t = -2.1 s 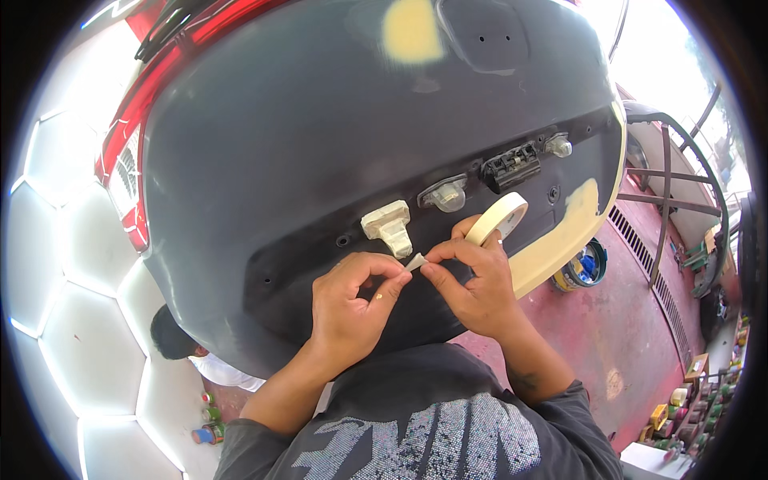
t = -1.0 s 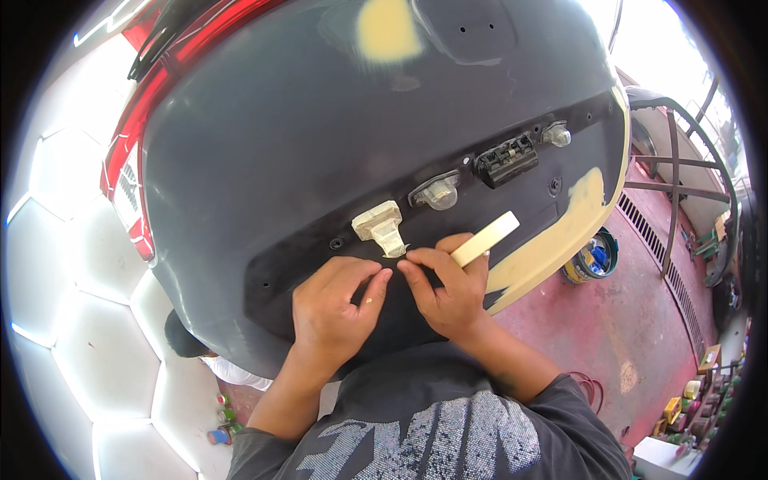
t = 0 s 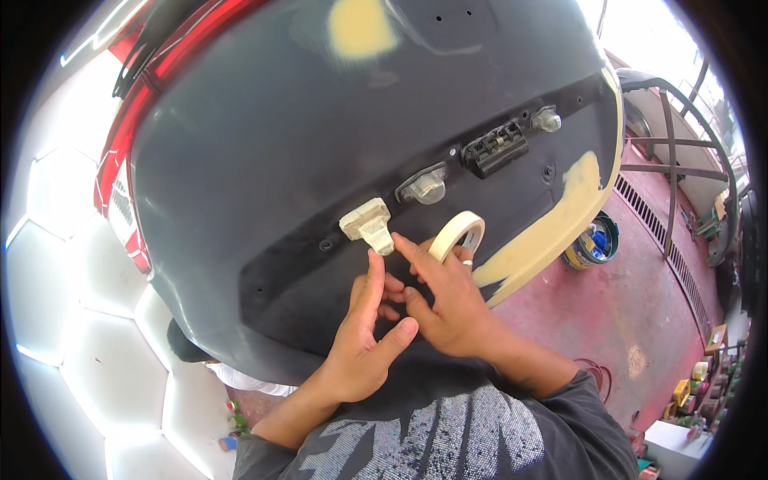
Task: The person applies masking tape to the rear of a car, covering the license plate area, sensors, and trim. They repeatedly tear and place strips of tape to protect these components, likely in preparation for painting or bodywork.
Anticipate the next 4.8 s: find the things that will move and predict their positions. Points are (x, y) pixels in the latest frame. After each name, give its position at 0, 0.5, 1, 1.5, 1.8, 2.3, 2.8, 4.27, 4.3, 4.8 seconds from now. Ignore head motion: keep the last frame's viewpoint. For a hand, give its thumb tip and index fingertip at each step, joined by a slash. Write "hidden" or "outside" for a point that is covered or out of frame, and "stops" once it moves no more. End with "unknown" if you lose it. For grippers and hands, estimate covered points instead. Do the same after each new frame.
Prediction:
roll of masking tape: (457, 239) (463, 205) (569, 262) (573, 277) (576, 266) (571, 249) (575, 229) (562, 190) (561, 189) (556, 187)
left hand: (408, 322)/(378, 251) (375, 269)/(364, 264) (394, 327)/(365, 342) (396, 339)/(382, 349) (388, 330)/(378, 334) (380, 320)/(358, 320) (377, 317)/(350, 318) (557, 235)/(548, 194) stops
right hand: (412, 292)/(401, 238) (396, 256)/(403, 244) (486, 273)/(520, 232) (501, 292)/(542, 245) (521, 286)/(536, 248) (530, 289)/(528, 253) (543, 279)/(533, 249) (553, 232)/(572, 172) (553, 232)/(570, 174) (552, 229)/(559, 179)

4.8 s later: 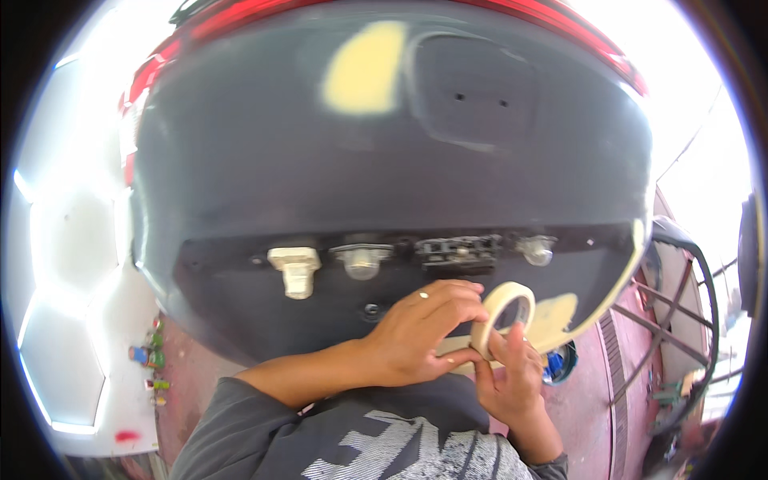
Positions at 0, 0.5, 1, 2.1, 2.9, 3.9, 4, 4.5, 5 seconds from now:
roll of masking tape: (503, 319) (503, 320) (531, 353) (651, 322) (516, 254) (499, 215) (489, 198) (412, 189) (379, 190)
long strip of masking tape: hidden hidden (504, 334) (441, 389) (381, 292) (368, 219) (369, 226) (344, 255) (340, 260)
left hand: (475, 357)/(480, 328) (475, 326)/(482, 311) (491, 337)/(480, 325) (402, 341)/(394, 342) (331, 293)/(315, 287) (324, 255)/(313, 251) (328, 269)/(318, 268) (345, 284)/(328, 274) (342, 275)/(334, 272)
right hand: (480, 352)/(504, 317) (474, 356)/(511, 311) (521, 377)/(579, 305) (670, 332)/(678, 327) (423, 296)/(434, 283) (390, 232)/(363, 223) (392, 236)/(365, 229) (372, 250)/(360, 234) (353, 246)/(343, 235)

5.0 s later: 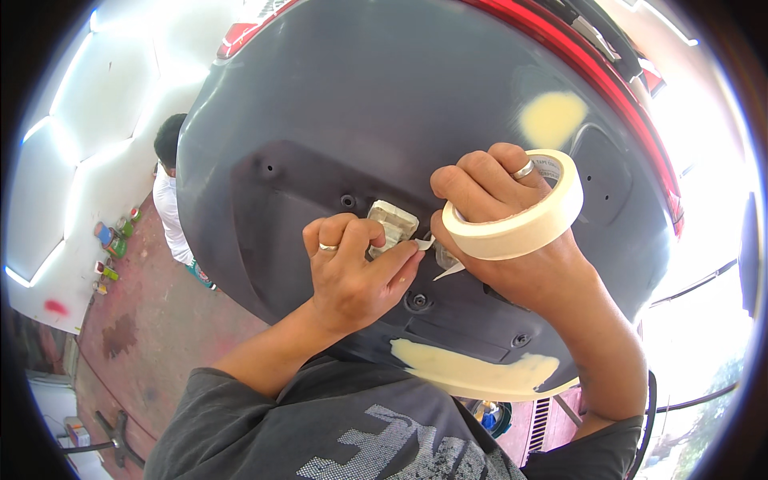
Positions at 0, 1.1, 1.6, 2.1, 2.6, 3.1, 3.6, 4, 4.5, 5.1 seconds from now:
roll of masking tape: (514, 206) (518, 215) (526, 224) (537, 244) (569, 240) (594, 242) (609, 259) (626, 249) (556, 297) (575, 289)
long strip of masking tape: (430, 242) (431, 234) (436, 236) (442, 237) (455, 233) (467, 237) (480, 243) (495, 248) (463, 250) (475, 238)
left hand: (407, 257)/(410, 250) (414, 262)/(413, 251) (415, 260)/(415, 250) (416, 285)/(421, 280) (420, 300)/(425, 252) (402, 290)/(421, 248) (428, 326)/(439, 291) (410, 256)/(418, 240) (409, 251)/(415, 236) (416, 247)/(425, 235)
right hand: (459, 237)/(465, 224) (462, 247)/(472, 234) (469, 252)/(477, 238) (475, 253)/(477, 240) (497, 248)/(501, 231) (518, 247)/(526, 228) (537, 258)/(540, 247) (538, 239)/(549, 231) (491, 283)/(492, 263) (521, 243)/(521, 244)

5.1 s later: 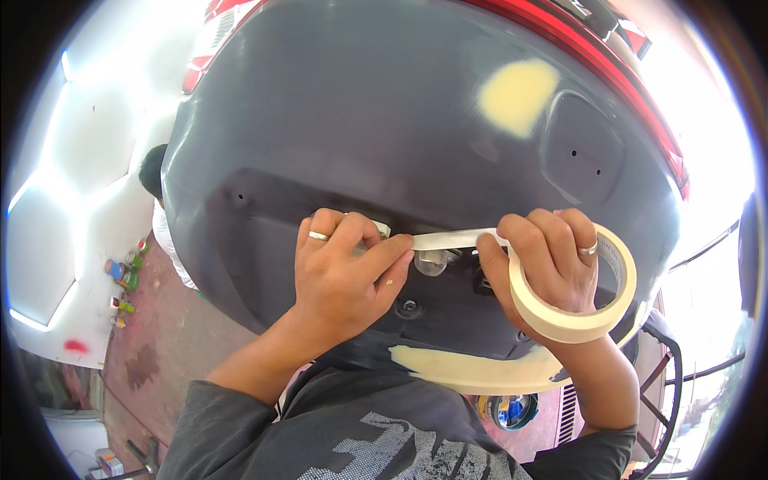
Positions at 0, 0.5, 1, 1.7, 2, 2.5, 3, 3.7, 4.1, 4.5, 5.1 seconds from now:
roll of masking tape: (572, 283) (549, 292) (544, 287) (534, 324) (555, 351) (567, 330) (564, 317) (519, 351) (504, 354) (532, 368) (635, 301)
long strip of masking tape: (457, 239) (449, 250) (453, 253) (446, 254) (448, 259) (456, 262) (454, 262) (442, 259) (438, 258) (443, 259) (444, 254)
left hand: (399, 254)/(405, 242) (397, 252)/(407, 240) (393, 263)/(419, 244) (406, 294)/(422, 276) (416, 328)/(423, 320) (429, 303)/(442, 301) (429, 287)/(447, 286) (431, 309)/(439, 286) (434, 300)/(423, 282) (441, 288)/(428, 276) (449, 284)/(430, 276)
right hand: (508, 238)/(506, 240) (497, 261)/(495, 262) (486, 283)/(491, 268) (461, 304)/(479, 294) (477, 311)/(494, 301) (509, 310)/(498, 302) (489, 319)/(496, 305) (450, 318)/(462, 305) (435, 328)/(452, 308) (459, 343)/(472, 332) (582, 258)/(600, 242)

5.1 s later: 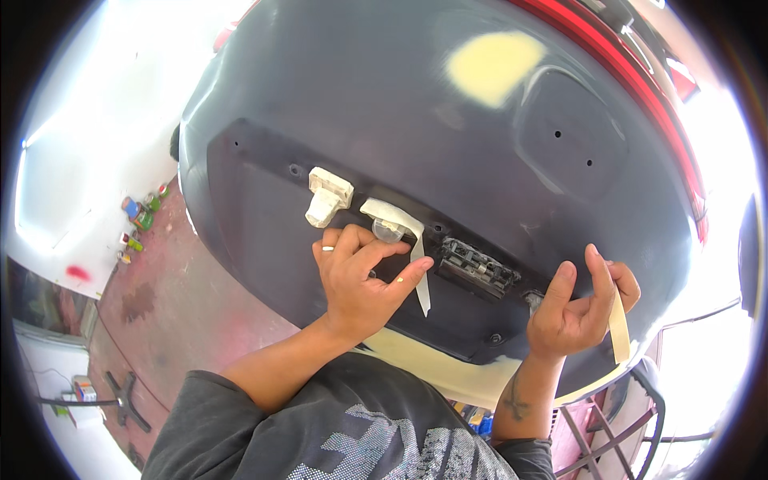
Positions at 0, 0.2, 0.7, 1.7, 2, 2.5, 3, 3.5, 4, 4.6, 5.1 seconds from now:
roll of masking tape: (618, 326) (617, 321) (615, 320) (623, 316) (621, 312) (620, 315) (623, 313) (627, 309) (663, 299) (632, 307) (600, 265)
long strip of masking tape: (418, 232) (415, 230) (412, 223) (427, 228) (430, 228) (425, 228) (417, 228) (399, 219) (412, 219) stops
left hand: (418, 263)/(399, 250) (413, 257)/(402, 251) (397, 250)/(393, 247) (383, 261)/(375, 257) (391, 259)/(383, 254) (375, 247)/(373, 247) (358, 237)/(362, 230) (361, 224)/(360, 220) (368, 246)/(391, 238) (372, 214)/(394, 219) (380, 222)/(397, 218)
right hand: (565, 264)/(587, 248) (563, 261)/(583, 245) (562, 261)/(576, 247) (588, 258)/(590, 244) (582, 252)/(586, 240) (582, 253)/(585, 241) (586, 252)/(588, 239) (594, 250)/(594, 237) (623, 233)/(623, 213) (579, 256)/(582, 239) (507, 232)/(513, 210)

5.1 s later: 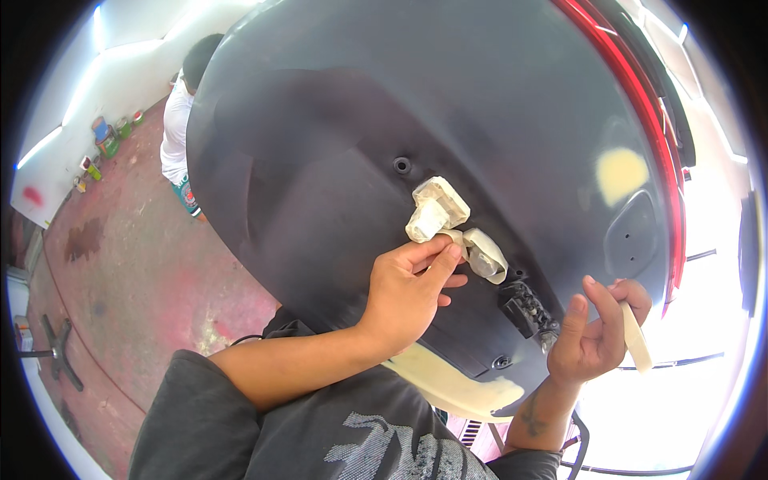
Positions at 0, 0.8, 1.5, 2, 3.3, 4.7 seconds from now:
roll of masking tape: (635, 337) (609, 297) (554, 249) (552, 226) (622, 259) (531, 331)
left hand: (455, 245)/(456, 240) (453, 231)/(452, 227) (457, 237)/(455, 224) (449, 249)/(451, 225) (448, 304)/(448, 227) (456, 259)/(480, 250)
right hand: (577, 296)/(588, 283) (521, 267)/(535, 250) (490, 243)/(499, 245) (487, 250)/(490, 245) (545, 256)/(525, 229) (491, 292)/(504, 278)

